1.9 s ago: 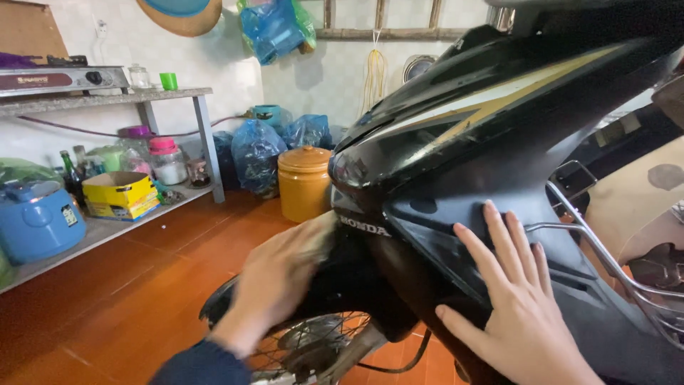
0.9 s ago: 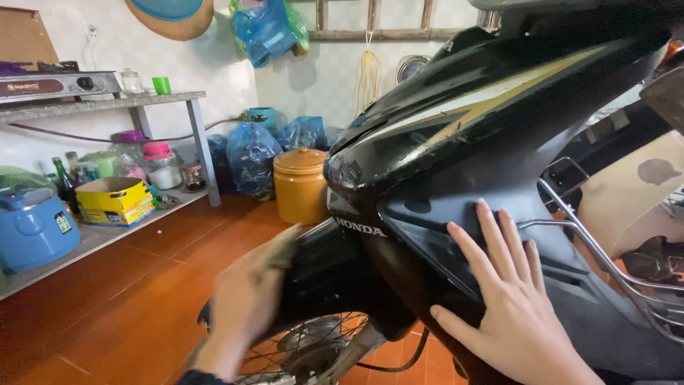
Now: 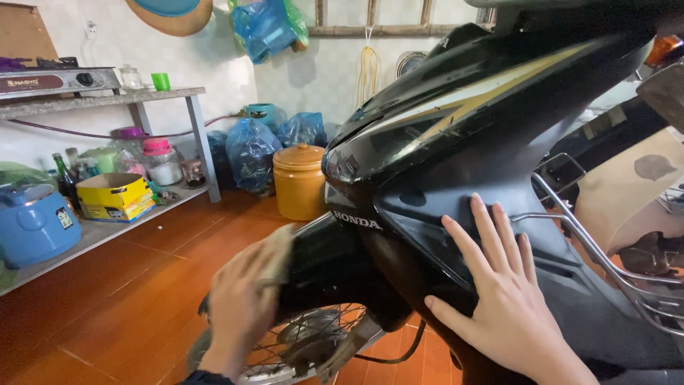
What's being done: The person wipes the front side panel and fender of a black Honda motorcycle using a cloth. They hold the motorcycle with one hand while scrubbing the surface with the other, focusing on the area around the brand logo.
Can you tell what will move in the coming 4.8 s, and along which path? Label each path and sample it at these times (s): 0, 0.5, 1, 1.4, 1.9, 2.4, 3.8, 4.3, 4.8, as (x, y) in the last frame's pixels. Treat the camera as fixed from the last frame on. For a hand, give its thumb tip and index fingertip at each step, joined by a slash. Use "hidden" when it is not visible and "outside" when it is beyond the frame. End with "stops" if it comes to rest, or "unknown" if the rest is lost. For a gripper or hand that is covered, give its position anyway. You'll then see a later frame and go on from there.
beige cloth: (273, 260) (292, 278) (273, 262) (235, 264) (252, 250) (301, 232) (302, 249) (273, 253) (266, 271)
left hand: (276, 276)/(279, 246) (316, 305)/(331, 270) (296, 280)/(296, 247) (242, 264)/(254, 249) (259, 250)/(271, 251) (302, 240)/(315, 223) (306, 268)/(311, 234) (275, 259)/(282, 230) (276, 307)/(291, 262)

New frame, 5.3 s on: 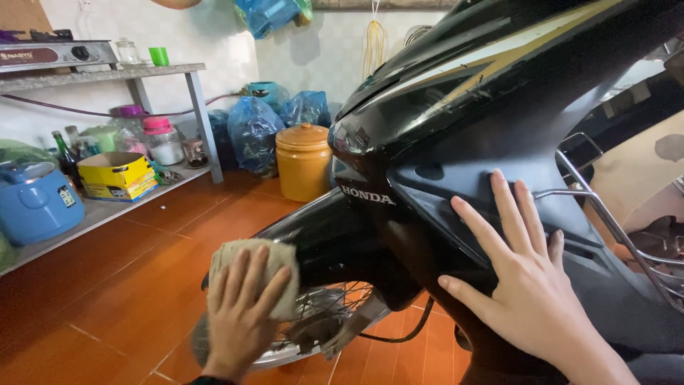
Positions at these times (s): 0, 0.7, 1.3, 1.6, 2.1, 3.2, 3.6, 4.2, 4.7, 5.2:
beige cloth: (256, 274) (303, 257) (236, 284) (288, 237) (282, 226) (269, 218) (288, 248) (278, 279) (247, 279) (255, 256)
left hand: (285, 305)/(292, 265) (301, 305)/(331, 255) (253, 322)/(266, 277) (293, 254)/(301, 222) (276, 231)/(292, 203) (271, 226)/(280, 210) (307, 290)/(319, 240) (298, 331)/(321, 285) (260, 317)/(279, 271) (268, 280)/(283, 238)

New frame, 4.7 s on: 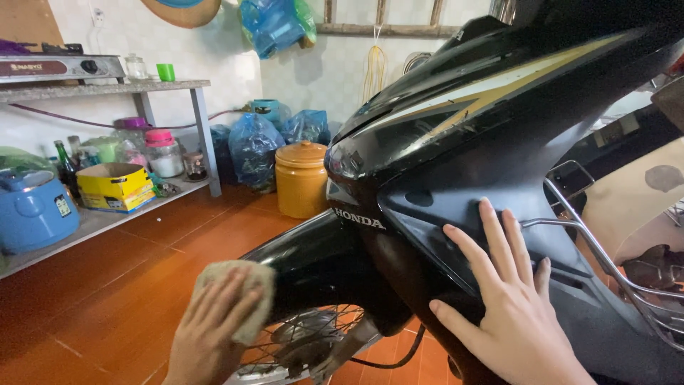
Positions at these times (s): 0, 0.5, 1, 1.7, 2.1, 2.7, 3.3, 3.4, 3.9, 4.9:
beige cloth: (237, 295) (247, 272) (249, 277) (304, 249) (313, 271) (318, 281) (232, 304) (236, 304) (233, 301) (254, 240)
left hand: (249, 334)/(270, 287) (259, 296)/(275, 254) (263, 312)/(279, 259) (319, 281)/(338, 232) (328, 308)/(347, 260) (315, 327)/(344, 283) (257, 342)/(267, 296) (269, 334)/(274, 291) (258, 337)/(264, 280) (264, 240)/(277, 231)

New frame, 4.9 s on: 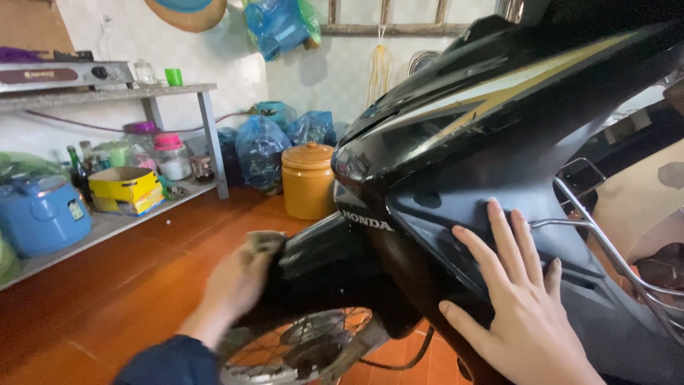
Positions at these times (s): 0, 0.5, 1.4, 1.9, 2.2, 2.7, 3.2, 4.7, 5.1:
beige cloth: (263, 246) (277, 266) (282, 269) (297, 259) (308, 270) (266, 303) (293, 300) (285, 286) (246, 304)
left hand: (273, 246)/(285, 237) (296, 278)/(300, 238) (296, 291)/(311, 246) (302, 267)/(315, 230) (306, 301)/(340, 260) (275, 345)/(302, 297) (299, 333)/(338, 308) (301, 320)/(317, 262) (278, 344)/(287, 285)

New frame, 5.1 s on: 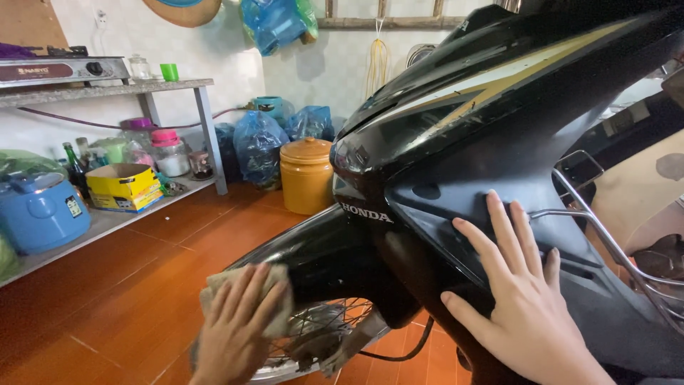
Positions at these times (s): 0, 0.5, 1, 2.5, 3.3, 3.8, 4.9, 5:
beige cloth: (248, 297) (251, 302) (245, 274) (239, 259) (306, 251) (293, 277) (246, 310) (279, 278)
left hand: (280, 336)/(288, 278) (286, 343)/(295, 288) (274, 279)/(278, 240) (252, 251)/(266, 251) (315, 283)/(329, 237) (300, 321)/(325, 263) (274, 337)/(291, 292) (303, 299)/(311, 252)

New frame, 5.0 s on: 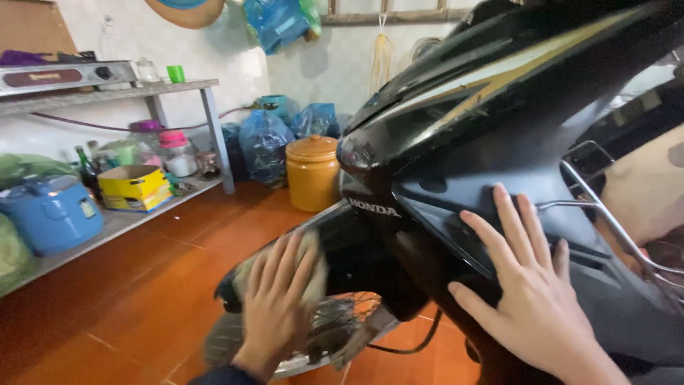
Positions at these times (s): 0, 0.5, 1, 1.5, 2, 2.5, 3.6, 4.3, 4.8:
beige cloth: (284, 272) (273, 260) (283, 241) (296, 228) (300, 234) (320, 263) (295, 280) (256, 249) (274, 242)
left hand: (308, 292)/(316, 246) (301, 255)/(302, 221) (298, 244)/(305, 218) (304, 229)/(313, 214) (309, 243)/(321, 216) (335, 286)/(349, 246) (303, 314)/(328, 264) (267, 238)/(275, 232) (282, 230)/(288, 226)
right hand: (448, 291)/(460, 216) (449, 292)/(459, 217) (451, 291)/(459, 217) (452, 292)/(459, 217) (449, 288)/(456, 217) (451, 291)/(459, 216) (450, 289)/(460, 215) (450, 290)/(461, 216) (446, 277)/(458, 208)

